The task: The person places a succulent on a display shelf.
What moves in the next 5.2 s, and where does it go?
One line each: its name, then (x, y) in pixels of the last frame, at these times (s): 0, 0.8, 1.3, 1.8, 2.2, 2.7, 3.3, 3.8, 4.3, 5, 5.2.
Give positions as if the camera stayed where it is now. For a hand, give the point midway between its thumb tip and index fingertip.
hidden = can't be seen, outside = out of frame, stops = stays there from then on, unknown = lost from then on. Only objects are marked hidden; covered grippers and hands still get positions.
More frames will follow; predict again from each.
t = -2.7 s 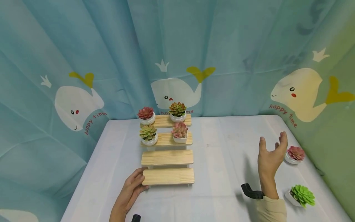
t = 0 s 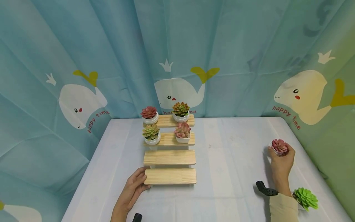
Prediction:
pink succulent in round white pot: (279, 148) (240, 143) (218, 149) (193, 156) (180, 157) (164, 156) (156, 154) stops
right hand: (279, 145) (239, 143) (217, 150) (191, 156) (177, 157) (160, 156) (153, 153) (152, 154) (152, 154) (172, 157) (189, 157)

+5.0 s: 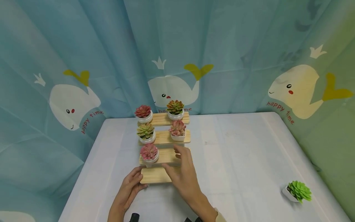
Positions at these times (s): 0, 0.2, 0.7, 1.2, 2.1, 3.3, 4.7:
bright green succulent in white pot: (297, 192) (297, 192) (297, 192) (297, 192) (297, 192) (287, 187) (203, 156)
right hand: (167, 156) (185, 155) (224, 161) (267, 169) unknown

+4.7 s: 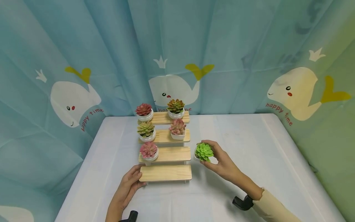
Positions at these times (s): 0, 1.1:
bright green succulent in white pot: (205, 153) (181, 149)
right hand: (201, 152) (181, 149)

